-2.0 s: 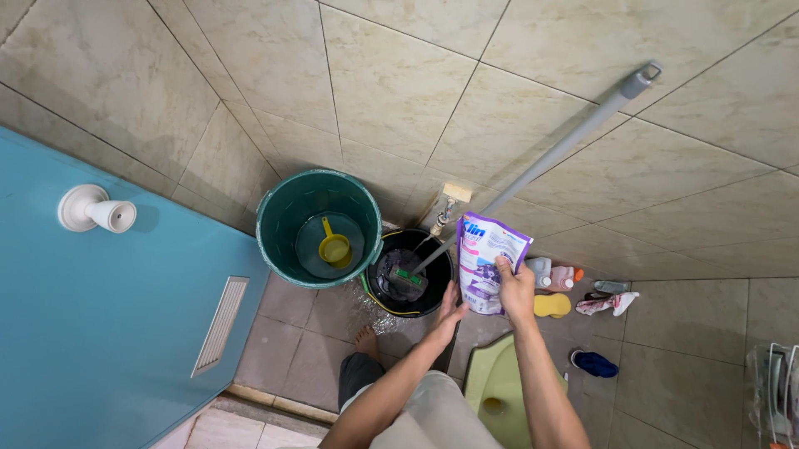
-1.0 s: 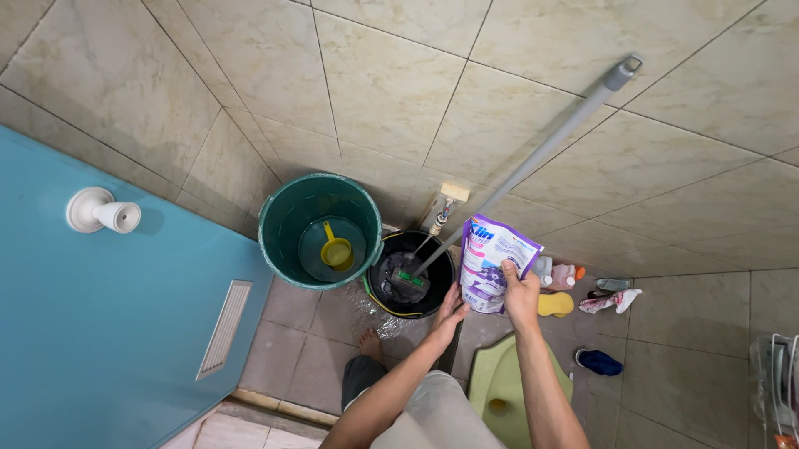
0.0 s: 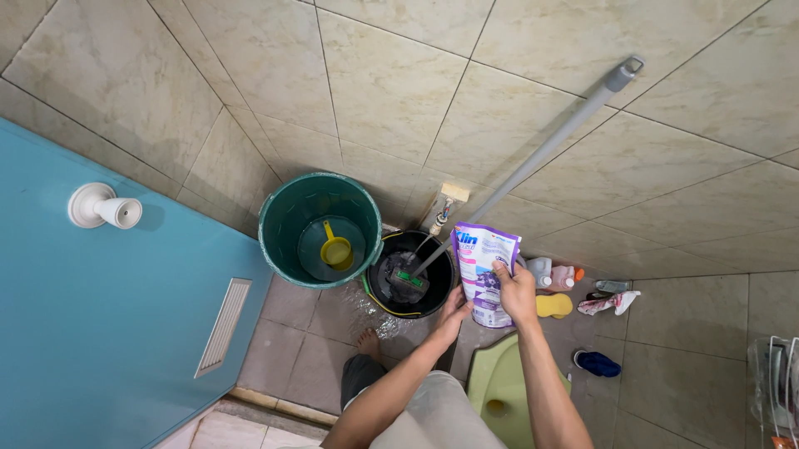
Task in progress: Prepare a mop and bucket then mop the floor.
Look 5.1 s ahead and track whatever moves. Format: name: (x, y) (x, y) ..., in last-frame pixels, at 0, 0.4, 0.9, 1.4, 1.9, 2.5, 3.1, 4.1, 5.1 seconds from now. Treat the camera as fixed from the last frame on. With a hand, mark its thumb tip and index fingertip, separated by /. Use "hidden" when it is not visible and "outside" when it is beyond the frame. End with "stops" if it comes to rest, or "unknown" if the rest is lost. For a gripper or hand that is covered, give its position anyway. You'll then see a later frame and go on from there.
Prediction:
purple and white floor cleaner pouch: (484, 273) (474, 270) (472, 268) (485, 257) (482, 259) (485, 272) (490, 283) (523, 281) (626, 306)
left hand: (472, 301)/(467, 281) (472, 303)/(470, 287) (472, 305)/(471, 288) (465, 301)/(451, 273) (459, 300)/(447, 271) (474, 264)/(478, 247) (480, 268)/(487, 268) (508, 292)/(524, 279) (496, 288)/(508, 275)
right hand: (495, 262)/(492, 261) (482, 252)/(482, 251) (479, 248)/(479, 247) (495, 251)/(489, 250) (495, 256)/(490, 253) (490, 270)/(485, 267) (492, 282)/(497, 271) (532, 286)/(535, 290) (539, 258)/(541, 261)

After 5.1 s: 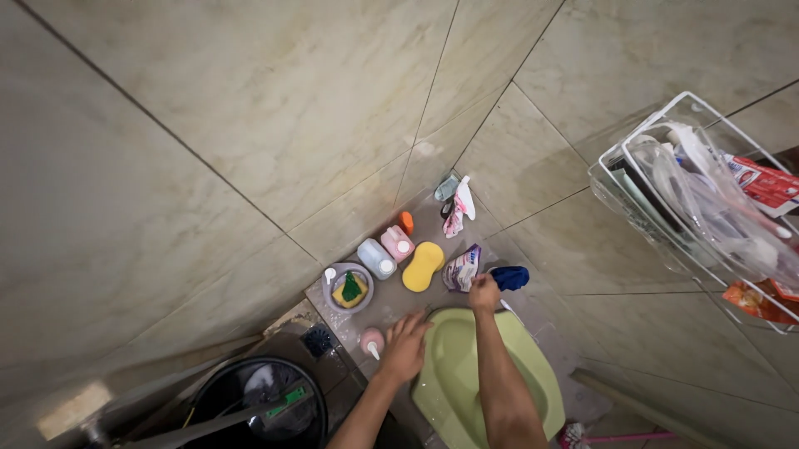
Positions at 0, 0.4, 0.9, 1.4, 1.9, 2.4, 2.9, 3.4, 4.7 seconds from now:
mop with gray handle: (162, 439) (162, 439) (162, 439) (405, 282) (441, 296) (422, 317) (425, 334) (431, 326) (408, 330)
left hand: (421, 343)/(431, 324) (407, 350)/(417, 328) (390, 352)/(397, 335) (349, 356)/(349, 346) (336, 343)/(336, 333) (338, 344)/(339, 337) (338, 342)/(338, 333) (331, 342)/(331, 333) (339, 349)/(340, 339)
right hand: (475, 276)/(478, 278) (459, 290)/(461, 281) (363, 266)/(373, 239) (382, 274)/(392, 290) (425, 271)/(441, 291) (404, 308)/(415, 320) (408, 327)/(413, 337) (409, 313)/(420, 336) (392, 330)/(397, 338)

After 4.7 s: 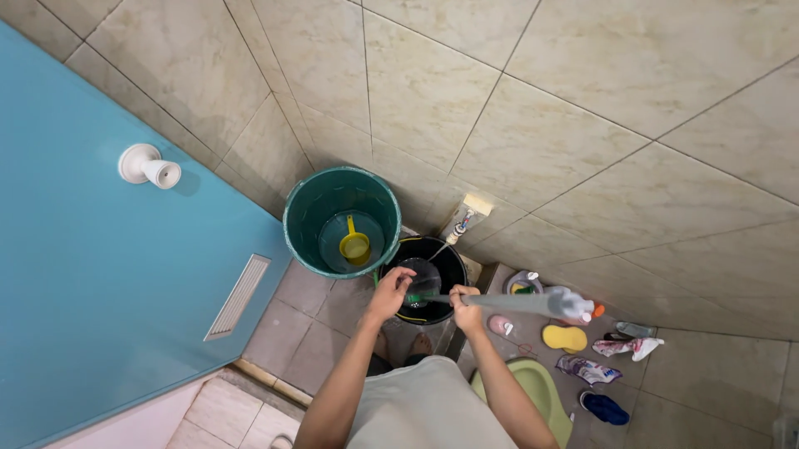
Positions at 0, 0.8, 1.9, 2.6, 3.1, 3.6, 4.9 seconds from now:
mop with gray handle: (466, 299) (478, 264) (512, 281) (450, 257) (463, 272) (459, 273) (463, 278)
left hand: (409, 281)/(413, 275) (407, 277)/(410, 270) (407, 273)/(411, 266) (434, 271)/(438, 256) (466, 282)/(472, 260) (470, 284)/(476, 263) (470, 284)/(477, 266)
right hand: (452, 293)/(453, 302) (464, 255)/(468, 268) (496, 270)/(496, 283) (434, 250)/(437, 256) (439, 269)/(444, 265) (441, 272)/(441, 267) (440, 282)/(437, 272)

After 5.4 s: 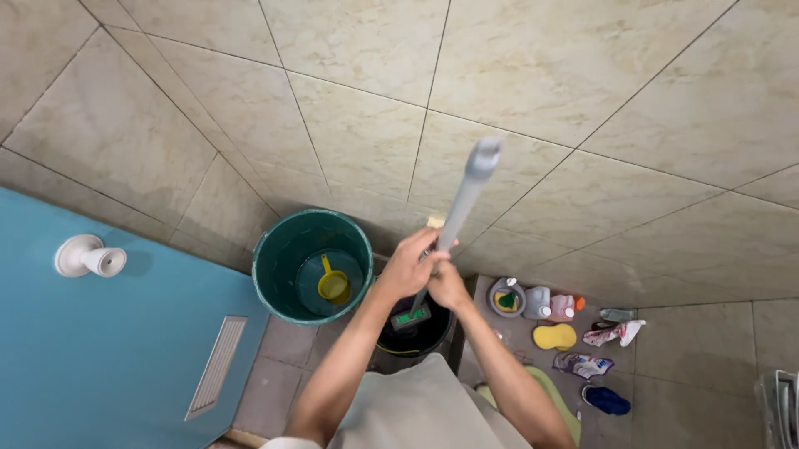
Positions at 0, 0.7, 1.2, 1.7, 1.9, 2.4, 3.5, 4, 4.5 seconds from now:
mop with gray handle: (439, 256) (446, 281) (448, 288) (444, 275) (452, 265) (438, 278) (458, 278) (440, 301) (445, 289)
left hand: (442, 255)/(451, 233) (455, 286)/(456, 272) (453, 294)/(459, 277) (452, 282)/(454, 264) (463, 276)/(468, 252) (449, 287)/(454, 273) (475, 294)/(483, 276) (451, 307)/(448, 299) (453, 297)/(449, 287)
right hand: (424, 274)/(419, 266) (425, 290)/(428, 274) (427, 302)/(427, 289) (422, 291)/(422, 282) (424, 281)/(424, 267) (420, 287)/(420, 273) (429, 296)/(430, 273) (423, 310)/(427, 292) (432, 299)/(429, 289)

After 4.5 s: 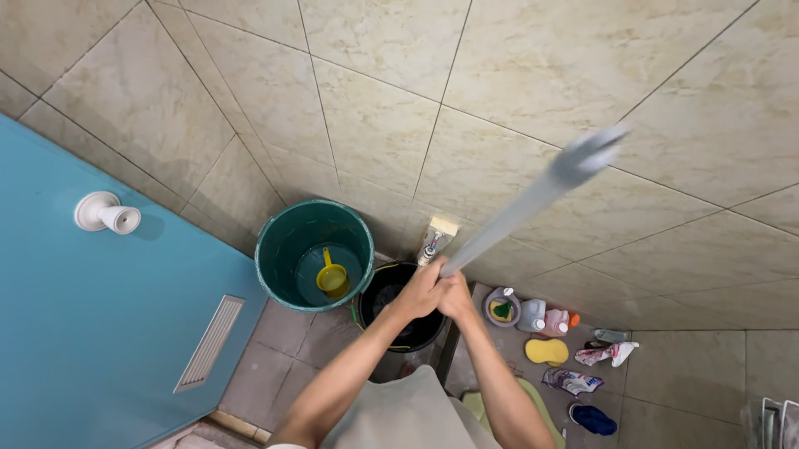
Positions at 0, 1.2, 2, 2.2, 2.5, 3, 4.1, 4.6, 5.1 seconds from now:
mop with gray handle: (446, 273) (426, 273) (446, 278) (431, 286) (427, 282) (396, 264) (424, 288) (453, 263) (446, 274)
left hand: (455, 279)/(451, 269) (428, 277)/(427, 262) (457, 288)/(456, 276) (438, 293)/(436, 281) (431, 289)/(433, 275) (401, 252)/(398, 247) (429, 291)/(427, 276) (468, 269)/(461, 246) (457, 280)/(452, 268)
right hand: (431, 283)/(428, 274) (415, 279)/(411, 268) (434, 288)/(431, 280) (421, 292)/(416, 283) (417, 290)/(414, 277) (409, 280)/(410, 259) (408, 298)/(406, 285) (428, 274)/(430, 264) (425, 286)/(427, 274)

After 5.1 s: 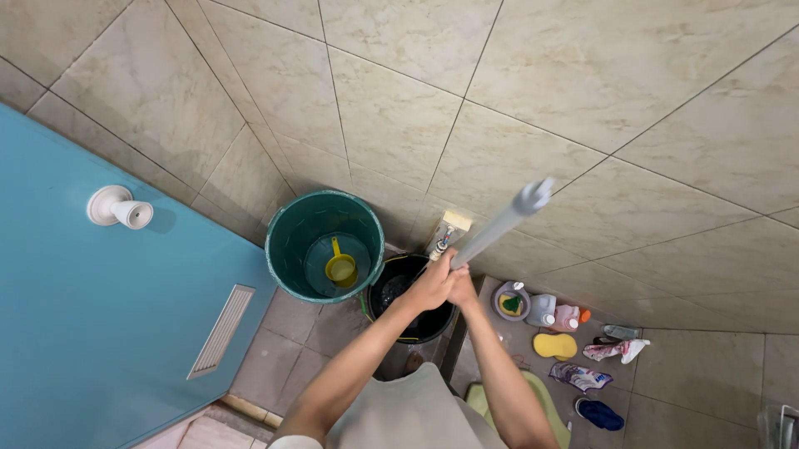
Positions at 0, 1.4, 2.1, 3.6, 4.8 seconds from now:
left hand: (465, 269)/(461, 257) (478, 271)/(474, 259) (477, 260)/(467, 240) (464, 271)/(457, 254) (461, 280)/(458, 267)
right hand: (433, 276)/(435, 264) (443, 281)/(451, 267) (439, 266)/(446, 250) (428, 275)/(428, 264) (432, 287)/(435, 271)

